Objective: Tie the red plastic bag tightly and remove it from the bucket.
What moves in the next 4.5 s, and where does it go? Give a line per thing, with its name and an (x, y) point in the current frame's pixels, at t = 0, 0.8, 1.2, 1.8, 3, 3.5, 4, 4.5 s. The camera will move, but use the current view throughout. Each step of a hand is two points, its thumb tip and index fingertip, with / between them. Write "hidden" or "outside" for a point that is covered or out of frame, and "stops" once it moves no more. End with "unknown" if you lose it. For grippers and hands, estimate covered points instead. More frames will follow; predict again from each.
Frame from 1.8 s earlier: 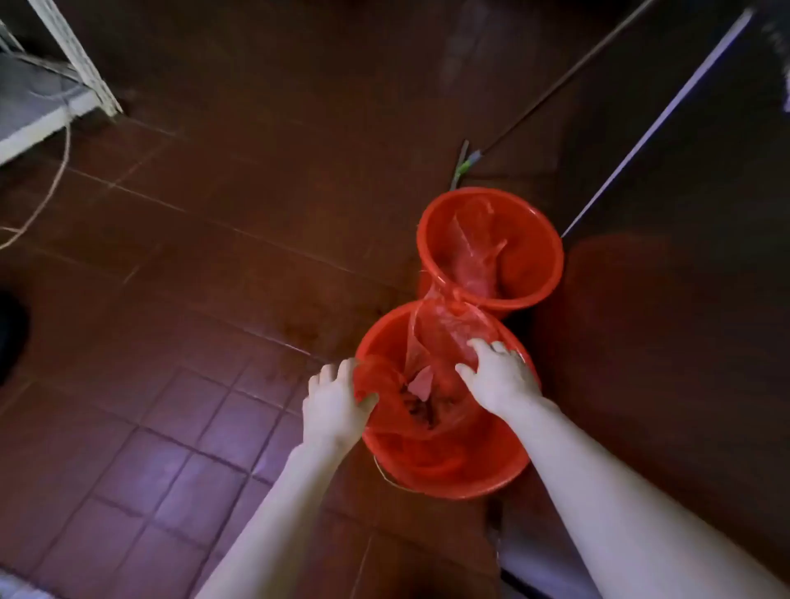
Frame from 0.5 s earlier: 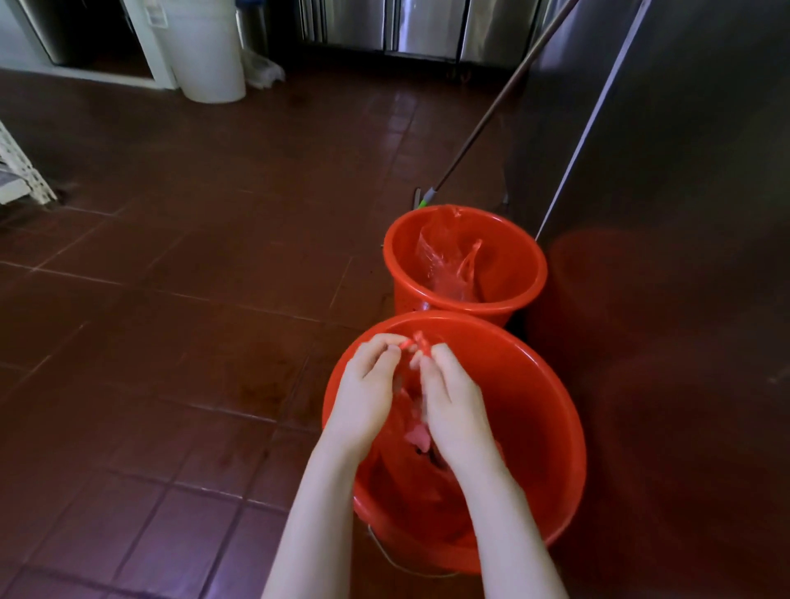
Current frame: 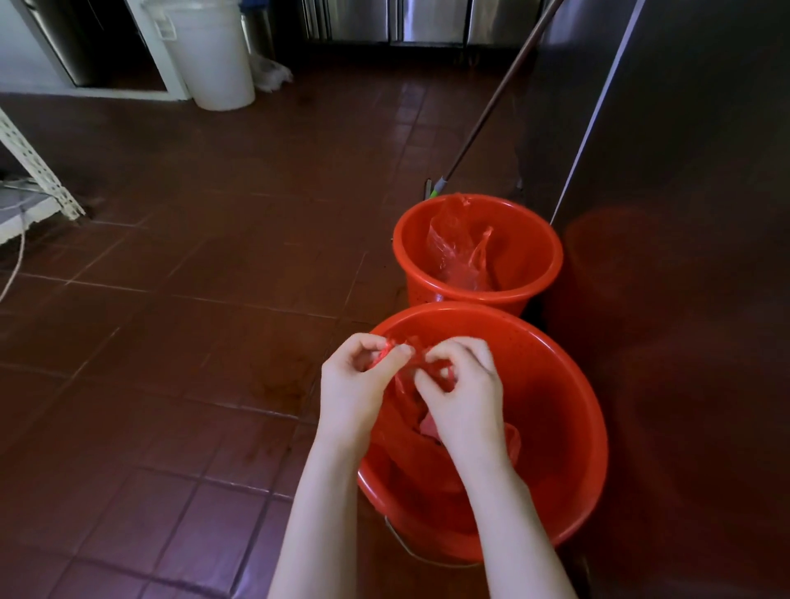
red plastic bag: (422, 432) (423, 441) (414, 453) (429, 466) (430, 477) (444, 465) stops
left hand: (411, 346)/(399, 352) (379, 340)/(393, 363) (399, 367)/(384, 354) (426, 408)/(409, 393) (405, 373)/(413, 407) (346, 389)/(334, 394) (397, 400)/(394, 393) (323, 413)/(322, 410)
right hand: (418, 378)/(412, 363) (436, 366)/(442, 357) (398, 390)/(395, 367) (427, 366)/(426, 364) (402, 406)/(403, 388) (516, 384)/(505, 379) (454, 409)/(463, 399) (506, 423)/(512, 422)

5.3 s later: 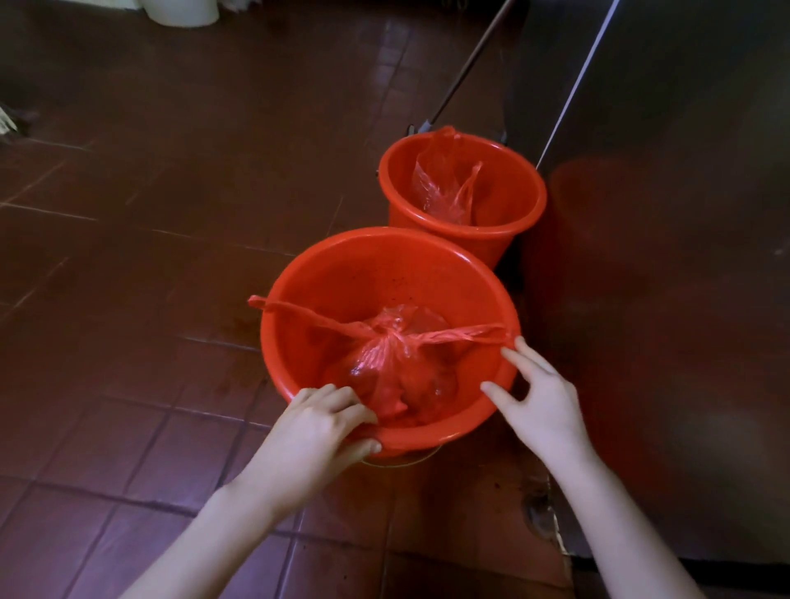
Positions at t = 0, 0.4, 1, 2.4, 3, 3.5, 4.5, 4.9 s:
red plastic bag: (397, 364) (280, 329) (268, 256) (257, 252) stops
red plastic bag: (444, 185) (444, 183) (444, 179) (405, 401) (411, 391) (412, 405) stops
red bucket: (390, 340) (245, 315) (239, 253) (236, 243) stops
red bucket: (462, 194) (462, 194) (455, 207) (411, 375) stops
left hand: (385, 449)/(377, 427) (280, 392)/(265, 383) (295, 286)/(286, 280) (349, 329)/(346, 288) (400, 294)/(414, 302) (417, 319)/(418, 317) (400, 341)/(405, 346) (399, 327)/(409, 333)
right hand: (483, 389)/(499, 350) (434, 297)/(436, 275) (438, 228)/(440, 215) (425, 359)/(419, 350) (440, 315)/(420, 313) (421, 333)/(432, 325) (435, 312)/(432, 315) (423, 320)/(419, 323)

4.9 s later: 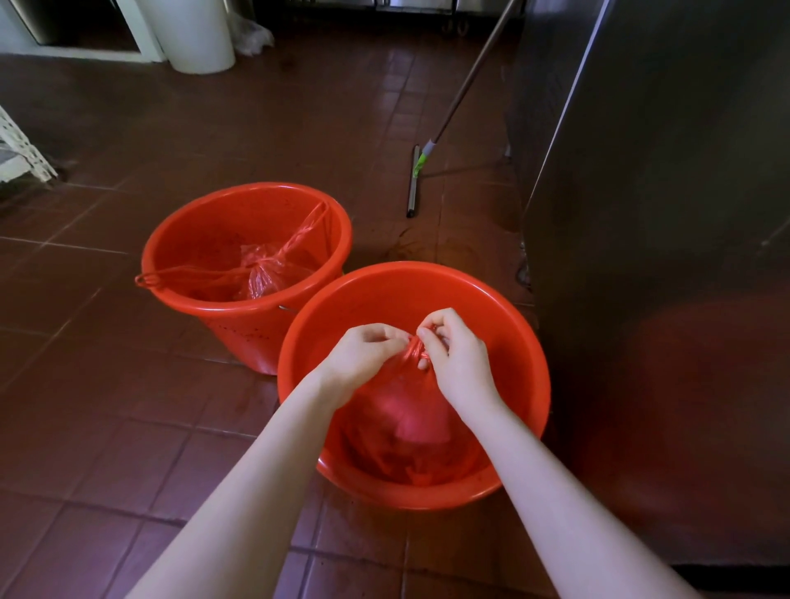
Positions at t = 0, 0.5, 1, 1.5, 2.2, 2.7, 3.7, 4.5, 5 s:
red plastic bag: (269, 274) (269, 274) (269, 274) (269, 274) (269, 274) (269, 274) (269, 274) (245, 345) (257, 397)
red plastic bag: (410, 414) (411, 415) (413, 418) (411, 413) (406, 392) (408, 421) (432, 379) (442, 379) (439, 378)
red bucket: (247, 268) (247, 268) (247, 268) (247, 268) (247, 268) (247, 268) (247, 268) (209, 333) (213, 358)
left hand: (402, 338)/(413, 343) (428, 346)/(419, 362) (408, 351)/(385, 347) (401, 318)/(390, 340) (367, 265)/(357, 295) (366, 370)/(328, 362) (346, 369)/(344, 339) (257, 420)/(270, 382) (228, 381)/(235, 355)
right hand: (424, 330)/(421, 333) (429, 326)/(427, 327) (413, 359)/(406, 360) (400, 341)/(404, 349) (421, 271)/(422, 290) (431, 329)/(438, 350) (455, 344)/(443, 344) (456, 378)/(448, 361) (459, 378)/(449, 368)

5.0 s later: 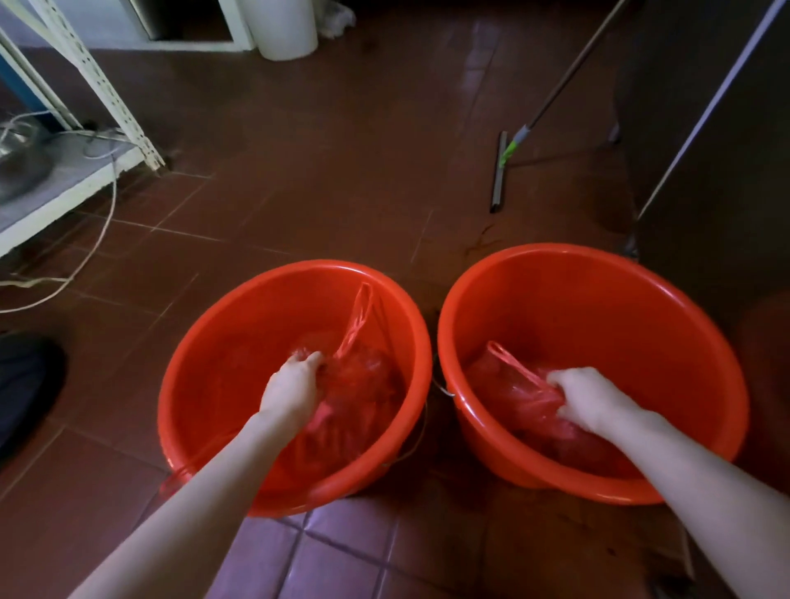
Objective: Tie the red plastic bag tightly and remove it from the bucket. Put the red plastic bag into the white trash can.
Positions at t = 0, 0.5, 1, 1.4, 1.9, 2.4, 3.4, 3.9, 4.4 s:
red plastic bag: (343, 408) (269, 346) hidden hidden outside outside outside outside outside
red plastic bag: (537, 410) (579, 384) (620, 88) outside outside outside outside outside outside
left hand: (316, 389)/(322, 361) (176, 284)/(212, 255) unknown
right hand: (563, 413)/(549, 400) (681, 270)/(654, 260) unknown

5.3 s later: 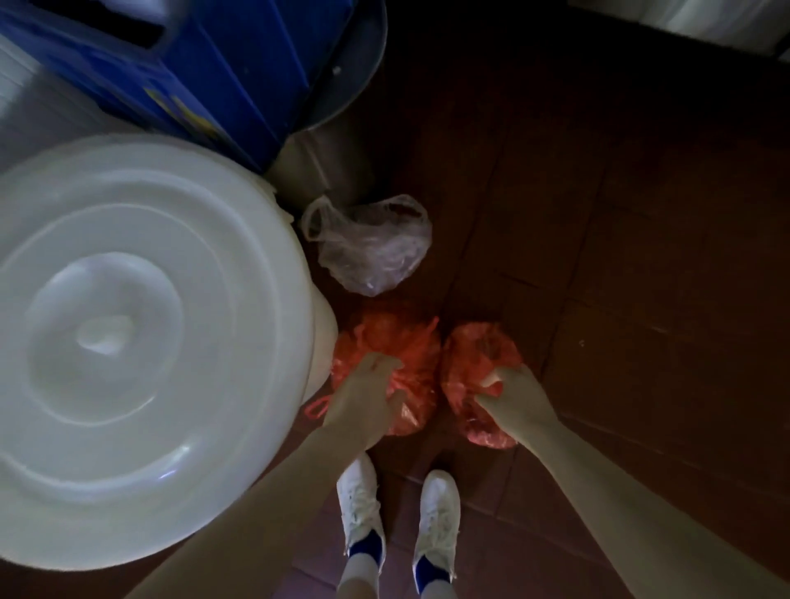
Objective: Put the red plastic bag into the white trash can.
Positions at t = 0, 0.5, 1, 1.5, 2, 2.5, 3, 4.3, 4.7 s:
red plastic bag: (479, 380) (476, 403) stops
white trash can lid: (109, 340) (109, 340) (109, 340) (103, 380) outside outside (226, 541) (205, 536) (205, 536)
left hand: (403, 391)/(403, 362) (124, 382)/(106, 351) (55, 441)/(25, 385) outside outside outside outside (311, 561)/(308, 511) (390, 433)/(385, 395)
right hand: (476, 394)/(483, 385) (251, 325)/(244, 297) (77, 366)/(63, 325) (50, 394)/(46, 373) outside outside (168, 595)/(176, 592) (444, 498)/(434, 453) (492, 424)/(494, 379)

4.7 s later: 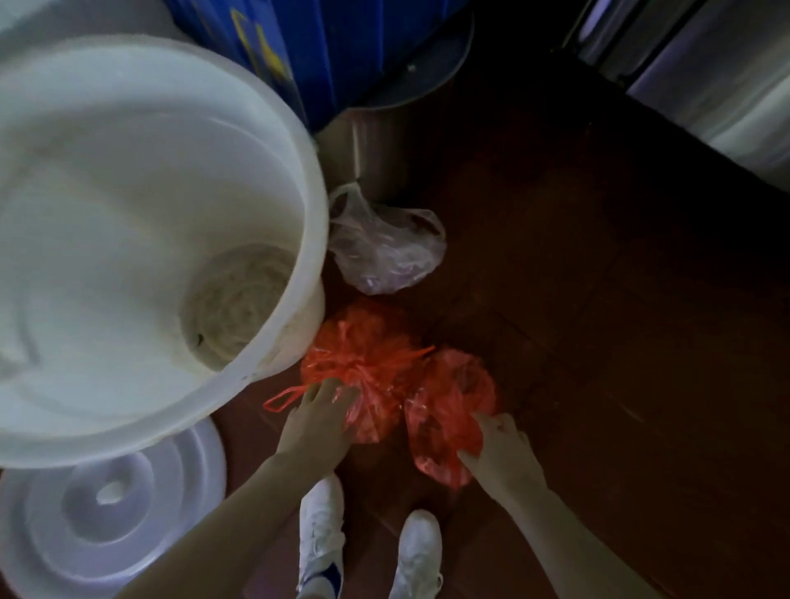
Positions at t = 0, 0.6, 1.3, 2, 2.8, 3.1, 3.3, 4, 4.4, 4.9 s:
red plastic bag: (360, 368) (363, 375) (412, 418) (75, 225) (155, 315) (164, 299) (164, 299) (164, 299) (164, 299) hidden
red plastic bag: (449, 414) (447, 415) (535, 448) (335, 33) (277, 269) (265, 275) (265, 275) (265, 275) (265, 275) hidden
left hand: (353, 426)/(359, 387) (357, 377)/(370, 358) (401, 424)/(426, 396) unknown
right hand: (458, 449)/(473, 405) (457, 417)/(450, 398) (610, 473)/(602, 450) unknown

